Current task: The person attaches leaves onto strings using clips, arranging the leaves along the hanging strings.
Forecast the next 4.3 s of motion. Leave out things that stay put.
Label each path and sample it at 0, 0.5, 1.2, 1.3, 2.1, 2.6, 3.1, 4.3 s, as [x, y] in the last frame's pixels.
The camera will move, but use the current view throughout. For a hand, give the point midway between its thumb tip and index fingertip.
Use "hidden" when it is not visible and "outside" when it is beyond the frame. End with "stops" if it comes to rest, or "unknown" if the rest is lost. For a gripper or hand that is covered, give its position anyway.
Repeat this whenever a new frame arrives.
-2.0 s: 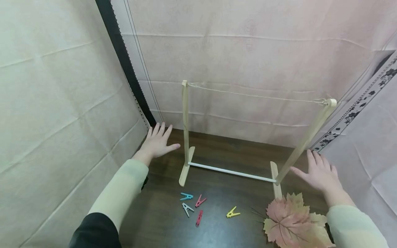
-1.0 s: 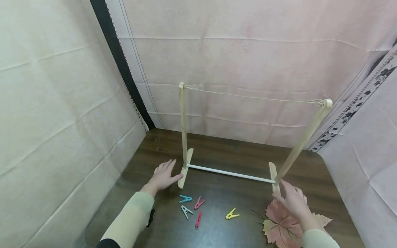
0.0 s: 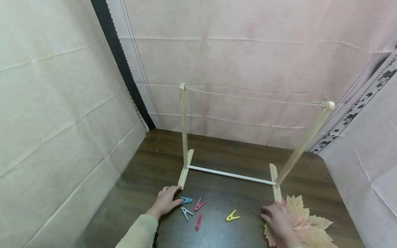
blue clothespin: [187, 200] [187, 200] [184, 190] [184, 187] [179, 167] [172, 148] [168, 133] [161, 101]
red-orange maple leaf: [287, 225] [287, 224] [285, 223] [285, 223] [278, 216] [266, 204] [251, 193] [238, 170]
left hand: [181, 194] [182, 200] [180, 190] [180, 188] [173, 166] [166, 149] [162, 132] [153, 100]
right hand: [260, 212] [259, 217] [264, 208] [265, 205] [265, 184] [259, 173] [257, 165] [247, 145]

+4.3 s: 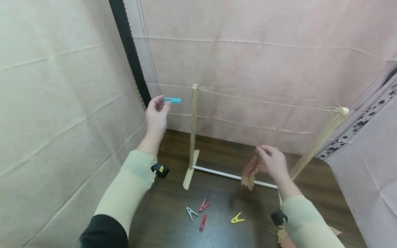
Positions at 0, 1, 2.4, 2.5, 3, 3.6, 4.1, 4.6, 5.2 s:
blue clothespin: [173, 101] [176, 78] [202, 74] [204, 74] [208, 81] [209, 85] [210, 87] [210, 87] [210, 91]
red-orange maple leaf: [251, 172] [242, 162] [224, 145] [223, 145] [218, 142] [215, 142] [211, 137] [207, 138] [215, 136]
left hand: [165, 99] [170, 74] [199, 65] [201, 65] [208, 73] [209, 77] [210, 79] stops
right hand: [255, 148] [247, 137] [224, 116] [222, 116] [216, 113] [210, 111] [209, 105] [207, 105] [212, 109]

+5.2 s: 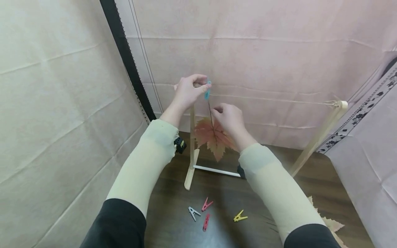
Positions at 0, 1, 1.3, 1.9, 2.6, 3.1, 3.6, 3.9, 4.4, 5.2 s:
left hand: [208, 80] [197, 91] [192, 99] [186, 115] [184, 138] [188, 160] [199, 177] [203, 187] [206, 196] [211, 204]
right hand: [211, 109] [248, 116] [250, 122] [262, 133] [260, 149] [260, 162] [259, 174] [263, 182] [267, 198] [270, 214]

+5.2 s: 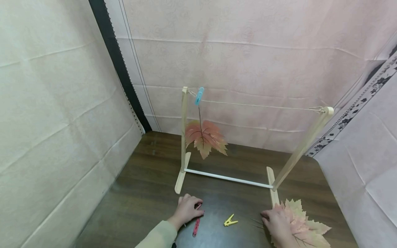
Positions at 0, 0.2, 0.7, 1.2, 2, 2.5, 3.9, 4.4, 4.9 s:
red clothespin: [198, 206] [199, 206] [198, 205] [195, 201] [193, 181] [195, 171] [199, 136] [204, 123] [209, 112]
red-orange maple leaf: [292, 229] [292, 229] [286, 224] [285, 225] [272, 222] [266, 215] [249, 190] [243, 183] [240, 176]
left hand: [202, 208] [202, 208] [200, 207] [198, 202] [196, 182] [196, 169] [198, 133] [203, 119] [209, 107]
right hand: [260, 217] [261, 219] [258, 224] [258, 217] [261, 196] [261, 183] [253, 159] [248, 151] [244, 144]

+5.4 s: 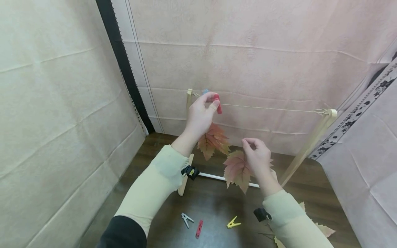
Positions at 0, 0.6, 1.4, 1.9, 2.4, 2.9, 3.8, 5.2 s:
red clothespin: [218, 104] [221, 96] [223, 98] [224, 99] [224, 100] [225, 104] [225, 106] [225, 97]
red-orange maple leaf: [239, 169] [227, 163] [221, 148] [219, 143] [218, 139] stops
left hand: [217, 98] [222, 89] [225, 91] [225, 93] [223, 92] [225, 94] [225, 99] [226, 91]
right hand: [242, 140] [227, 130] [221, 117] [221, 114] [221, 114] [221, 117] [221, 121] [221, 113]

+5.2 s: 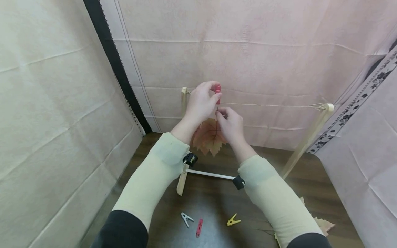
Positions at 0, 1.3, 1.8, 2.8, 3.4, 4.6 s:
left hand: [219, 89] [217, 92] [219, 92] [221, 93] [211, 98] [198, 161]
right hand: [215, 111] [214, 113] [215, 113] [221, 112] [239, 119] [247, 161]

